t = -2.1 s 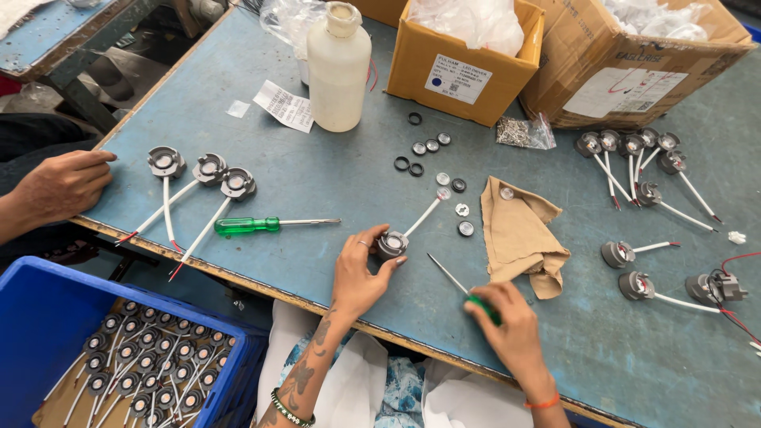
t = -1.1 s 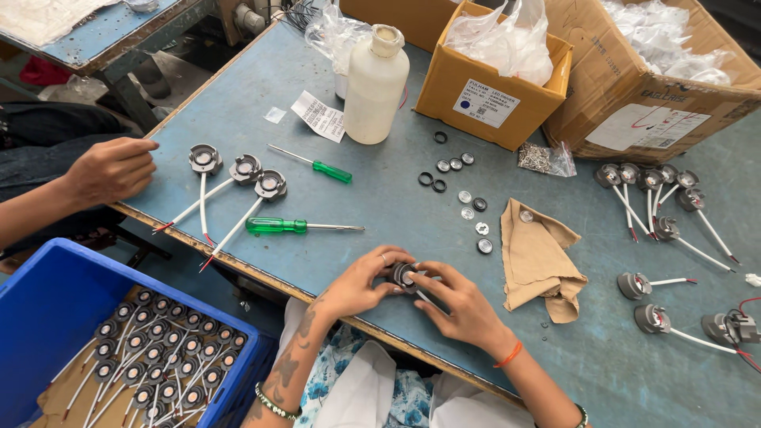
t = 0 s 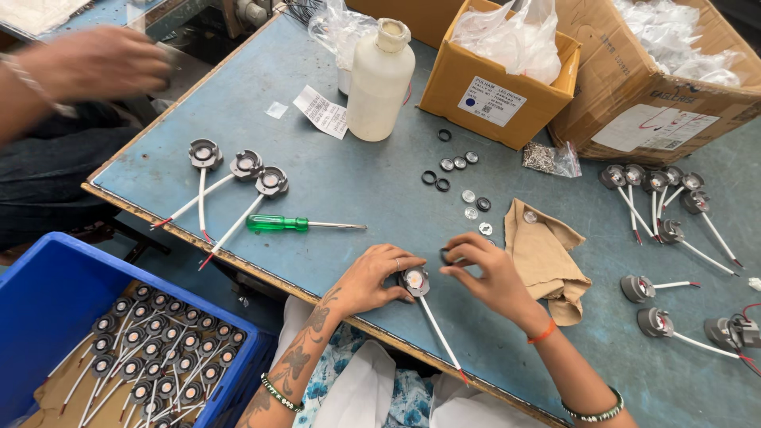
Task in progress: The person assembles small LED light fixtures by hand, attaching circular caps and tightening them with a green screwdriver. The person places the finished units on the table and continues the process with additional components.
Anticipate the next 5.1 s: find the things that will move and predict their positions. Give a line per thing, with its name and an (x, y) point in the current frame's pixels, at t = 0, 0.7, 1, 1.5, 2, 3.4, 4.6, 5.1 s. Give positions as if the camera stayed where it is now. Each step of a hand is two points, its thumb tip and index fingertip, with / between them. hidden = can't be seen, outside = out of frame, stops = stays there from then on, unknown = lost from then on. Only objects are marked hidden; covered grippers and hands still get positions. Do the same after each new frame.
round LED fixture with white cable: (414, 281) (417, 284) (414, 280) (419, 283) (429, 290) stops
large green screwdriver: (304, 224) (304, 224) (304, 224) (432, 192) (542, 279) stops
black ring cap: (449, 254) (464, 243) (459, 218) stops
left hand: (409, 302)/(422, 261) (414, 305)/(419, 255) (414, 303)/(417, 258) (418, 305)/(420, 262) (425, 310)/(436, 271) stops
right hand: (443, 273)/(448, 261) (458, 250)/(456, 232) (355, 214)/(351, 202) (428, 209)/(427, 192) (493, 282)/(493, 269) (438, 298)/(434, 282) (434, 303)/(431, 284) (487, 247)/(488, 238)

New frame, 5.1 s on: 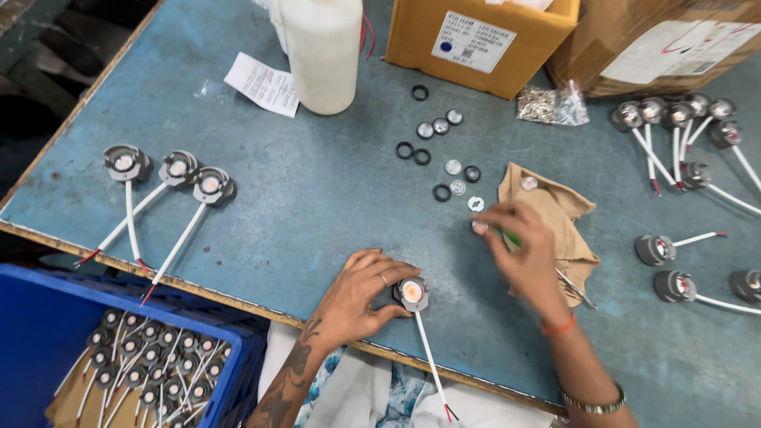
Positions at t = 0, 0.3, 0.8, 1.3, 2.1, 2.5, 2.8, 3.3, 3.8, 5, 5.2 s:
black ring cap: (472, 174) (470, 174) (473, 174) hidden hidden hidden hidden hidden (429, 287) (420, 280) (420, 280)
left hand: (408, 318)/(416, 273) (402, 317)/(415, 270) (401, 316)/(413, 272) (406, 318)/(413, 275) (402, 279)/(414, 263) (395, 296)/(403, 264) (405, 313)/(409, 270) stops
right hand: (475, 232)/(475, 220) (476, 185)/(474, 170) (468, 183)/(468, 162) (448, 307)/(444, 284) unknown

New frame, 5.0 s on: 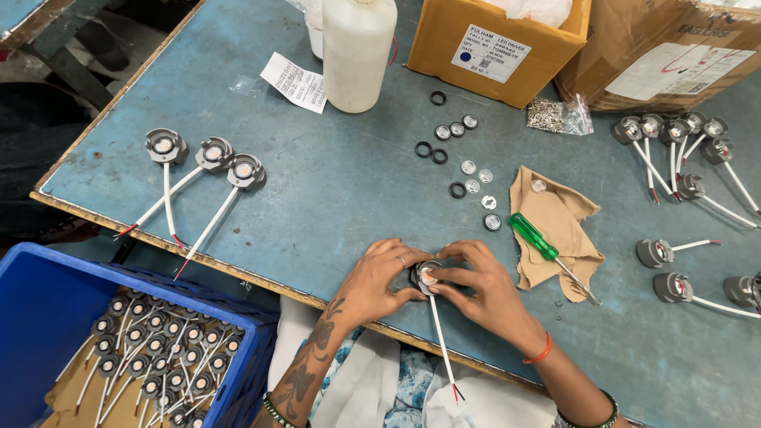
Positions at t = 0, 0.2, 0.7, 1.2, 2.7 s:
black ring cap: (436, 269) (436, 269) (436, 269) (429, 270) (461, 275)
right hand: (433, 290)/(430, 273) (434, 291)/(433, 272) (436, 287)/(434, 271) (431, 286)/(428, 270) (472, 253)/(467, 237)

